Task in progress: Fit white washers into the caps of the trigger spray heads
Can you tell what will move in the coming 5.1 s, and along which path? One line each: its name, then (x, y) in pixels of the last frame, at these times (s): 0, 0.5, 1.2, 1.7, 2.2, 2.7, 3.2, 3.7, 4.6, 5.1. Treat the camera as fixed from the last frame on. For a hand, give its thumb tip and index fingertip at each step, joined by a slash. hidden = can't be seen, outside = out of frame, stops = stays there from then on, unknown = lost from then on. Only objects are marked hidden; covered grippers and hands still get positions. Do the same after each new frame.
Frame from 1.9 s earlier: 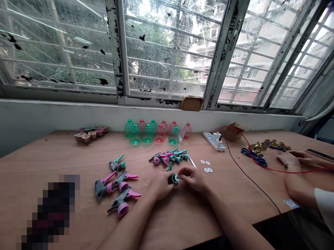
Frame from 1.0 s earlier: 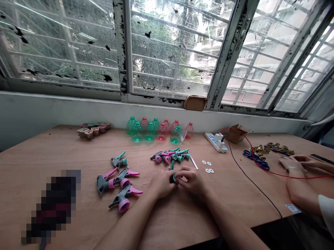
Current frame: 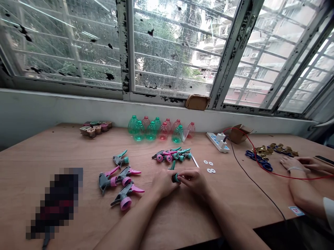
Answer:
green and grey trigger spray head: (175, 177) (174, 178) (175, 177) (176, 176) (176, 176) (175, 177) (178, 176) (173, 155) (148, 156) (150, 155)
left hand: (178, 182)/(180, 178) (178, 182)/(181, 179) (179, 182)/(181, 178) (179, 181)/(179, 179) (177, 182)/(178, 179) (176, 183)/(183, 175) (178, 182)/(180, 166) (181, 190)/(179, 191) (182, 192)/(180, 190) unknown
right hand: (179, 177)/(177, 178) (179, 178)/(177, 178) (180, 177)/(179, 179) (181, 178)/(181, 182) (180, 183)/(178, 181) (179, 183)/(177, 179) (180, 181)/(180, 174) (172, 153)/(174, 151) (146, 164)/(148, 152) (123, 166)/(125, 158)

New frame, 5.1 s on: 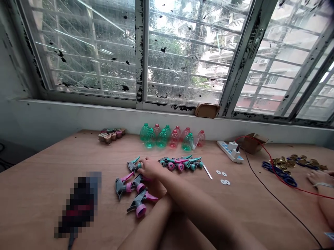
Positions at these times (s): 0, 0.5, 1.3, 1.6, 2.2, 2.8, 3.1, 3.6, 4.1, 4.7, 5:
green and grey trigger spray head: (134, 166) (158, 157) (188, 180) (190, 184) stops
white washer: (219, 172) (219, 172) (219, 172) (218, 172) (217, 171) (202, 178) (192, 183) (192, 183) (191, 183) hidden hidden
right hand: (138, 170)/(139, 163) (161, 163)/(160, 155) (193, 188)/(191, 178) (211, 166)/(209, 167) (217, 171)/(216, 171) (204, 173)/(204, 171) (191, 186)/(193, 184) (190, 182)/(192, 182) (193, 182)/(190, 181) (191, 185)/(188, 184) (191, 184)/(188, 185)

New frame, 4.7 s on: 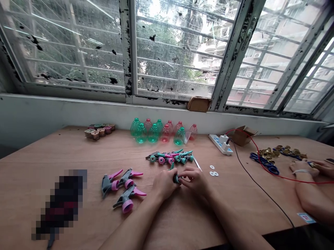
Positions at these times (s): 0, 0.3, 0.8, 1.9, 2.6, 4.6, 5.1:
green and grey trigger spray head: (176, 178) (177, 178) (177, 178) (177, 178) (176, 178) (147, 157) (143, 158)
right hand: (180, 179)/(178, 178) (180, 179)/(178, 179) (181, 178)/(179, 179) (181, 178)/(180, 179) (181, 179)/(179, 179) (144, 161)/(148, 154) (120, 188)/(136, 180)

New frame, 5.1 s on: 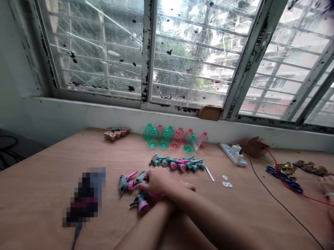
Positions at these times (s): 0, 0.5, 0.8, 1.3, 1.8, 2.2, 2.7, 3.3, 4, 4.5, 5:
pink and grey trigger spray head: (141, 180) (162, 161) (200, 173) (196, 182) (197, 190) (196, 194) (190, 181) stops
white washer: (225, 177) (225, 177) (225, 177) (225, 177) (225, 176) (223, 177) (195, 181) (194, 181) hidden hidden hidden
left hand: (194, 185)/(194, 183) (195, 197)/(193, 194) (197, 195)/(195, 196) (192, 180)/(193, 177) (200, 198)/(199, 190) (196, 200)/(201, 195) (193, 184)/(195, 182) stops
right hand: (137, 187)/(149, 182) (166, 166)/(167, 163) (201, 174)/(200, 170) (197, 191)/(194, 176) (226, 176)/(225, 176) (222, 172)/(223, 174) (196, 181)/(195, 179) (196, 181)/(196, 180) (194, 181)/(191, 180) stops

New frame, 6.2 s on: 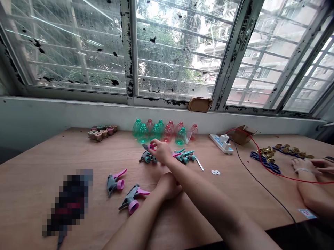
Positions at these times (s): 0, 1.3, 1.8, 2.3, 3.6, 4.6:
pink and grey trigger spray head: (149, 147) (142, 154) stops
pink and grey trigger spray head: (113, 184) (113, 184) (113, 184) (113, 184) (173, 170) (174, 173)
pink and grey trigger spray head: (131, 199) (131, 199) (131, 199) (131, 196) (175, 195) (175, 195)
right hand: (148, 151)/(150, 146) (214, 169)/(214, 166) (178, 166)/(175, 169) (138, 196)/(131, 185) (187, 171)/(181, 169) (185, 169)/(186, 168)

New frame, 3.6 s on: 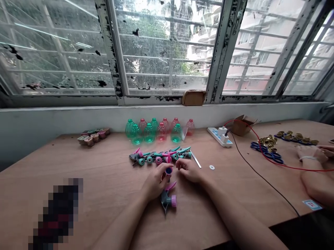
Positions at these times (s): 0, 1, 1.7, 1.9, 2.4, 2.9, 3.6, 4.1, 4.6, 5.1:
pink and grey trigger spray head: (167, 172) (167, 175) (168, 175) (167, 175) (168, 175) (168, 175) (166, 173) (159, 175) (144, 172) (144, 172)
pink and grey trigger spray head: (168, 199) (168, 199) (168, 199) (168, 199) (168, 199) (168, 199) (168, 199) (168, 199) (168, 195) (169, 192)
left hand: (168, 176)/(174, 168) (171, 181)/(174, 173) (171, 180)/(176, 172) (171, 180)/(176, 174) (172, 179)/(176, 176) (172, 179)/(178, 175) (167, 177)/(172, 168) (163, 175)/(163, 178) (173, 182)/(176, 181) (169, 196)/(172, 195)
right hand: (182, 171)/(176, 169) (180, 170)/(181, 168) (171, 173)/(170, 172) (171, 174)/(170, 174) (170, 174)/(171, 175) (171, 173)/(171, 175) (173, 173)/(172, 174) (173, 197)/(168, 189) (177, 178)/(176, 174) (210, 168)/(211, 165)

